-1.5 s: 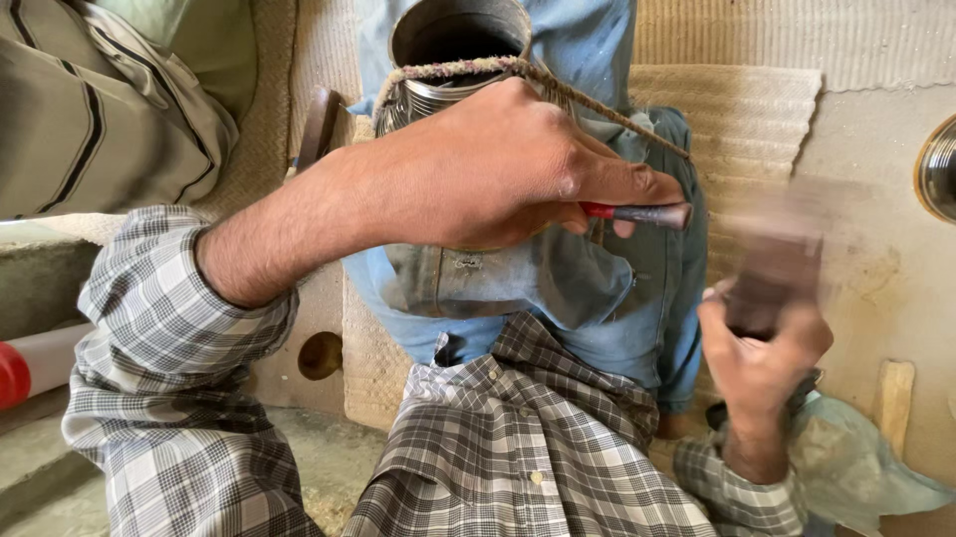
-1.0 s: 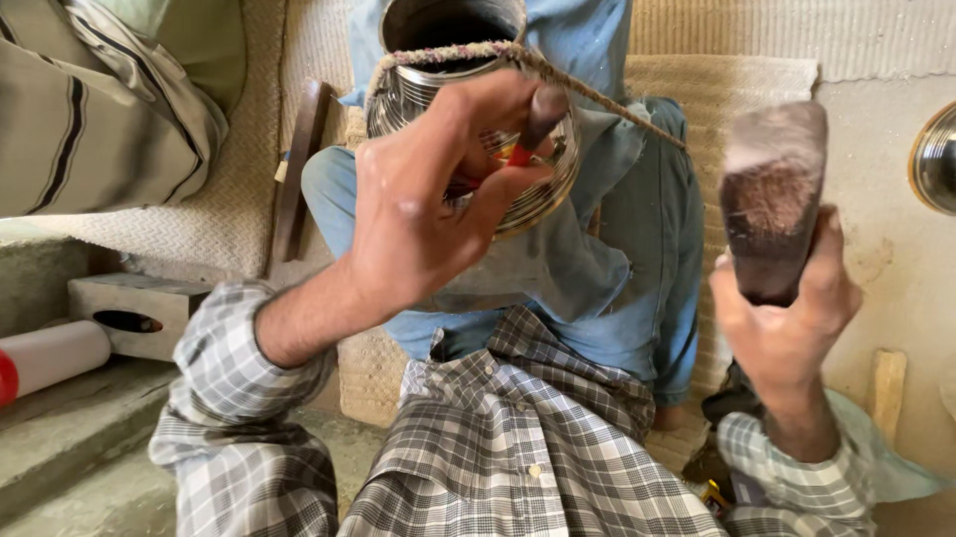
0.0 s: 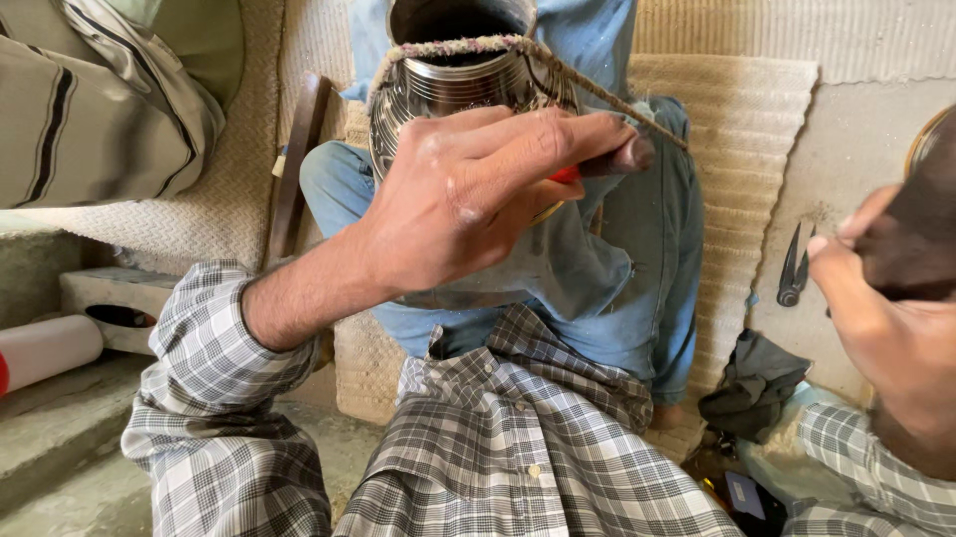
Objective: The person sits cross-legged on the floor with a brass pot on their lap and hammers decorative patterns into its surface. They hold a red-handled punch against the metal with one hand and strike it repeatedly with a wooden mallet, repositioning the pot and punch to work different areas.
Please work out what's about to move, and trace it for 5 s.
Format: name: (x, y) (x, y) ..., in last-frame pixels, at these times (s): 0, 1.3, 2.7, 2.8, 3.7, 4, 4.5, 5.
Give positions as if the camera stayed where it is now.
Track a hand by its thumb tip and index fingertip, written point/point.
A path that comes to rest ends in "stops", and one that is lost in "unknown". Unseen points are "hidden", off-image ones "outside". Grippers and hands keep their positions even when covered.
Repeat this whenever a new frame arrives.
red-handled metal punch: (595, 164) (264, 115) hidden hidden hidden (246, 166) (317, 209) (367, 253)
dark wooden mallet: (914, 231) (581, 135) (294, 149) (319, 181) (378, 187) (429, 140) (448, 210) (534, 294)
left hand: (553, 186)/(598, 135) (294, 132)/(205, 69) (242, 193)/(197, 174) (245, 198)/(195, 176) (270, 185)/(227, 160) (275, 174)/(227, 151) (317, 217)/(306, 193) (340, 233)/(374, 237)
right hand: (816, 253)/(843, 253) (638, 205)/(631, 143) (417, 207)/(317, 146) (421, 216)/(315, 167) (466, 226)/(367, 171) (490, 217)/(452, 170) (470, 248)/(428, 206) (488, 278)/(507, 274)

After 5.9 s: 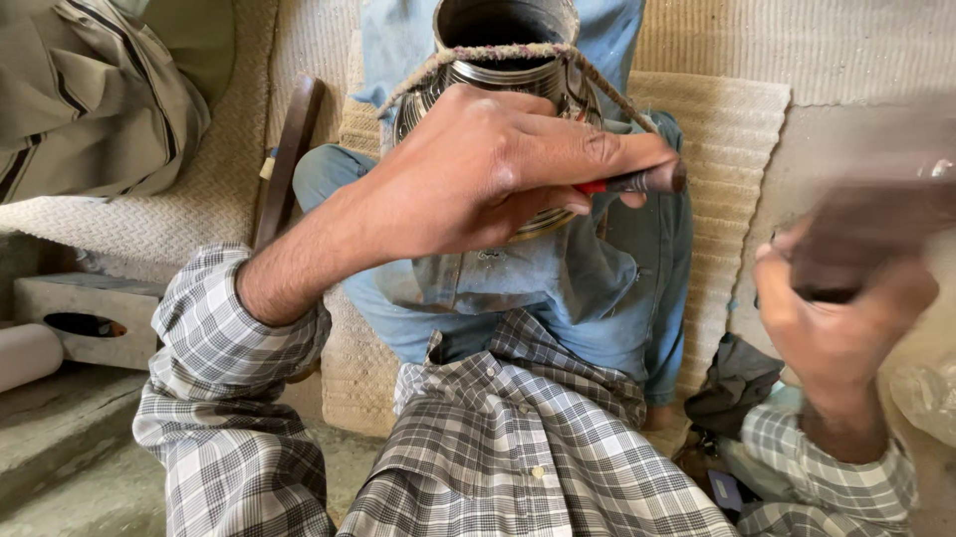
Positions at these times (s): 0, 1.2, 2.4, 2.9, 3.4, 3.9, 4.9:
red-handled metal punch: (621, 182) hidden (630, 248) (593, 245) (566, 235) (560, 219) (597, 214)
dark wooden mallet: (866, 224) (711, 144) (878, 329) (853, 318) (834, 229) (754, 223) (763, 317)
left hand: (595, 200)/(670, 141) (508, 171)/(453, 98) (534, 233)/(657, 221) (546, 253)/(617, 220) (530, 240)/(574, 214) (540, 218)/(577, 189) (570, 239)/(628, 191)
right hand: (771, 252)/(873, 225) (906, 210)/(857, 118) (780, 297)/(847, 284) (763, 303)/(865, 275) (781, 300)/(793, 248) (783, 280)/(838, 235) (623, 310)/(678, 282)

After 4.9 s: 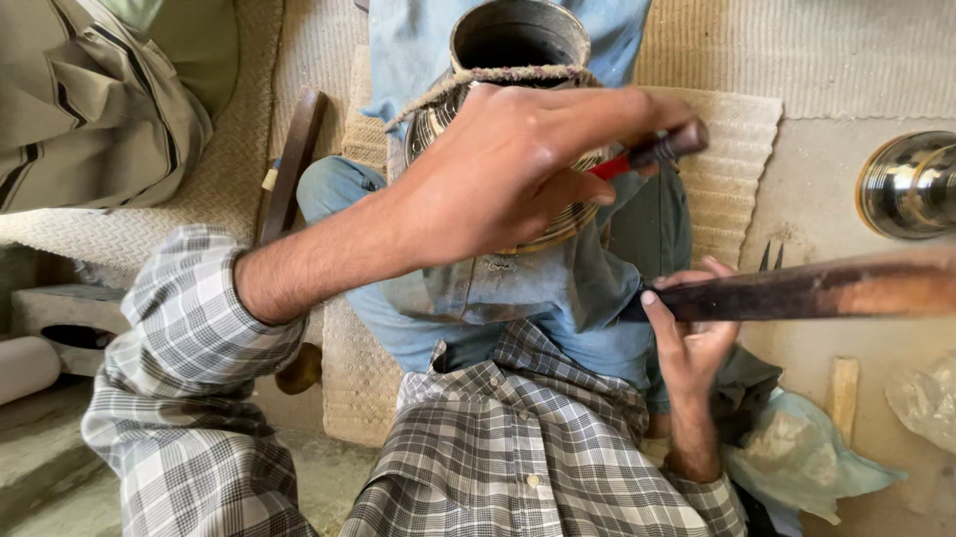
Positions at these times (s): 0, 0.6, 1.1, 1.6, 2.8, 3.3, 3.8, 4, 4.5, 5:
red-handled metal punch: (639, 155) (646, 196) (652, 205) (662, 242) (677, 181) (583, 124) (536, 151) (581, 154) (695, 162) (693, 213)
dark wooden mallet: (807, 292) (828, 320) (864, 318) (771, 280) (813, 201) outside (718, 88) (729, 132) outside (817, 237)
left hand: (605, 192)/(682, 119) (596, 210)/(710, 165) (602, 216)/(713, 180) (623, 259)/(726, 225) (621, 207)/(710, 128) (557, 148)/(603, 53) (555, 145)/(521, 98) (549, 151)/(505, 92) (655, 197)/(737, 132) (617, 210)/(762, 184)
right hand: (647, 293)/(707, 260) (742, 314)/(854, 297) (754, 302)/(888, 294) (730, 320)/(807, 311) (805, 276)/(912, 205) (891, 207)/(908, 188) (896, 153)/(888, 49) (898, 170)/(908, 75) (874, 274)/outside (785, 288)/(883, 251)

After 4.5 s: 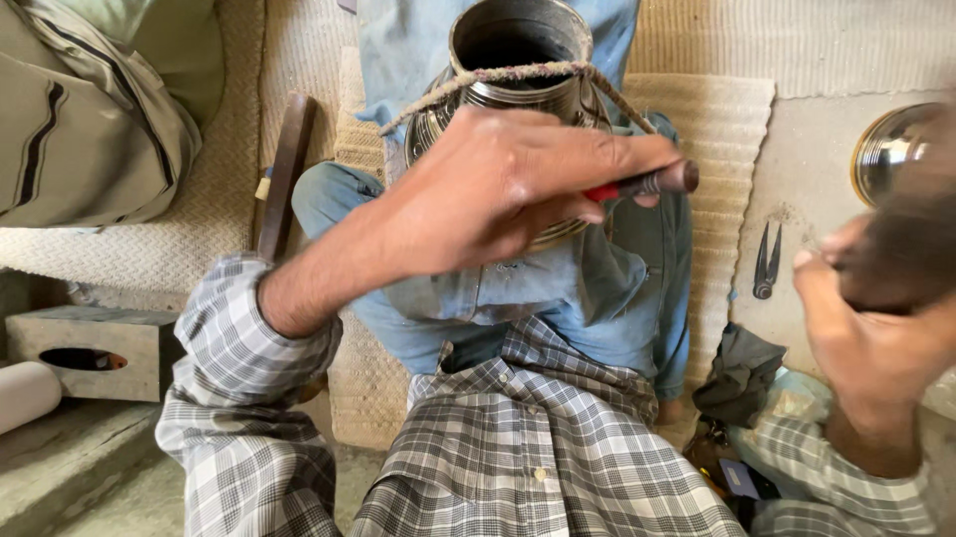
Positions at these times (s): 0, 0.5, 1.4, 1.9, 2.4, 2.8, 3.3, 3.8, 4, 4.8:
red-handled metal punch: (630, 185) (632, 229) (524, 159) (480, 166) (559, 125) (623, 176) (624, 192) (587, 120) (548, 133) (498, 160)
dark wooden mallet: (904, 239) (759, 239) (860, 253) (817, 46) (831, 46) (868, 161) (917, 251) (876, 89) (879, 79) outside
left hand: (599, 215)/(662, 160) (569, 225)/(686, 204) (543, 210)/(554, 137) (517, 191)/(453, 147) (556, 159)/(554, 70) (586, 197)/(684, 126) (572, 207)/(687, 149) (539, 163)/(575, 95) (534, 160)/(534, 99) (522, 159)/(508, 129)
right hand: (810, 272)/(890, 249) (739, 285)/(808, 254) (742, 272)/(889, 241) (812, 155)/(784, 12) (875, 166)/outside (844, 253)/outside (813, 260)/(888, 226) (859, 178)/(877, 151) (878, 154)/(890, 124) (831, 133)/(783, 68)

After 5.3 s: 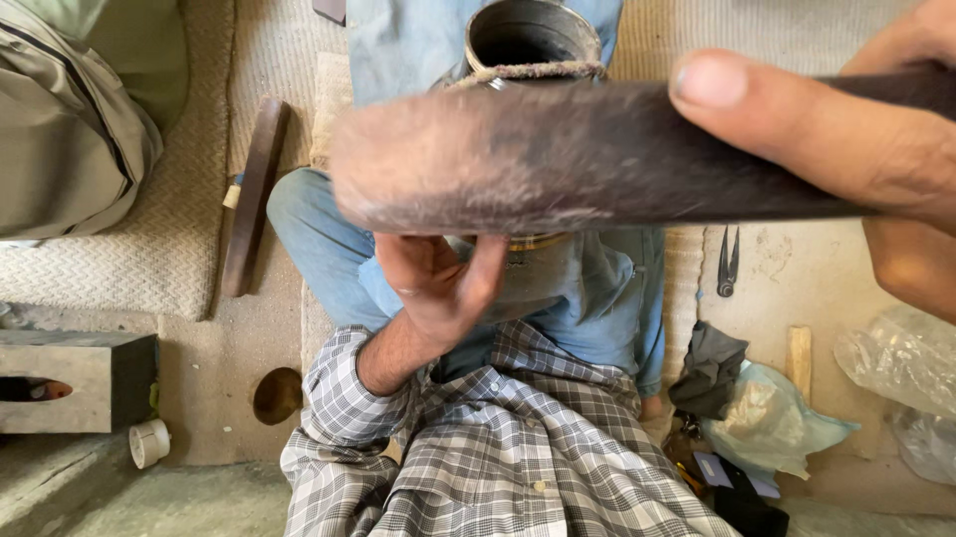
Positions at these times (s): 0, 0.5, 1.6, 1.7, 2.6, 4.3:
red-handled metal punch: (537, 171) (581, 153) (625, 262) (624, 261) (638, 282) (500, 203)
dark wooden mallet: (627, 157) (787, 163) (818, 362) (792, 356) (825, 344) (797, 147)
left hand: (493, 230)/(411, 187) (566, 174)/(584, 119) (581, 268)/(685, 259) (577, 262)/(679, 255) (593, 296)/(716, 284) (494, 224)/(490, 170)
right hand: (775, 202)/(712, 134) (801, 238)/(841, 164) (711, 298)/(779, 292) (714, 287)/(757, 288) (722, 305)/(813, 303) (898, 218)/(852, 137)

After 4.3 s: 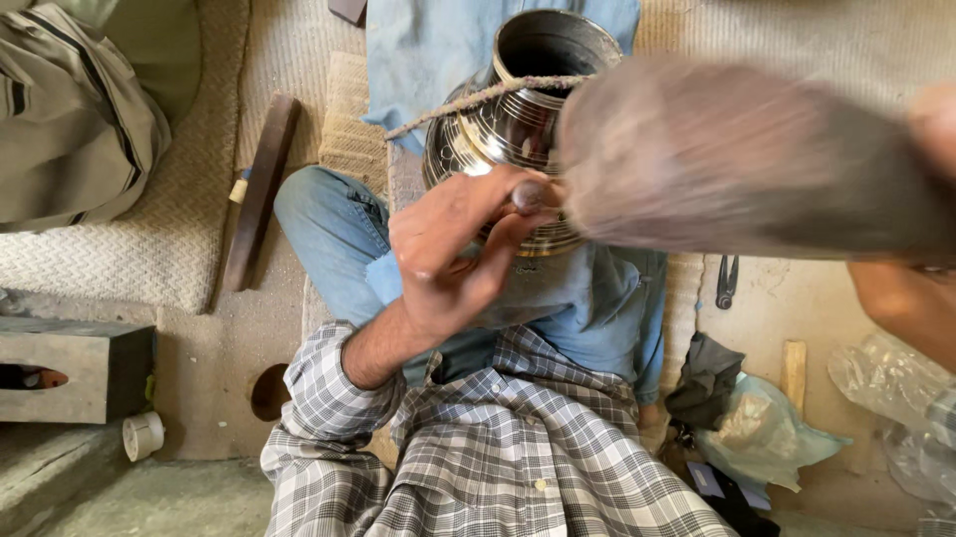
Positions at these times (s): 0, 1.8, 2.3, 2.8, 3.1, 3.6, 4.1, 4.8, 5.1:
shiny engraved brass pot: (530, 134) (530, 134) (530, 134) (540, 134) (540, 136) (535, 153) (532, 166) (534, 159) (539, 153)
red-handled metal punch: (523, 200) hidden hidden (385, 122) (390, 127) (390, 134) (395, 146) (390, 141) (334, 140)
dark wooden mallet: (754, 164) (696, 323) (732, 360) stops
right hand: (851, 227)/(814, 159) (661, 303)/(674, 289) (667, 299)/(689, 257) (577, 258)/(669, 56) (598, 236)/(642, 63) (582, 262)/(631, 110) (583, 273)/(627, 121) (562, 284)/(630, 109) (650, 262)/(729, 156)

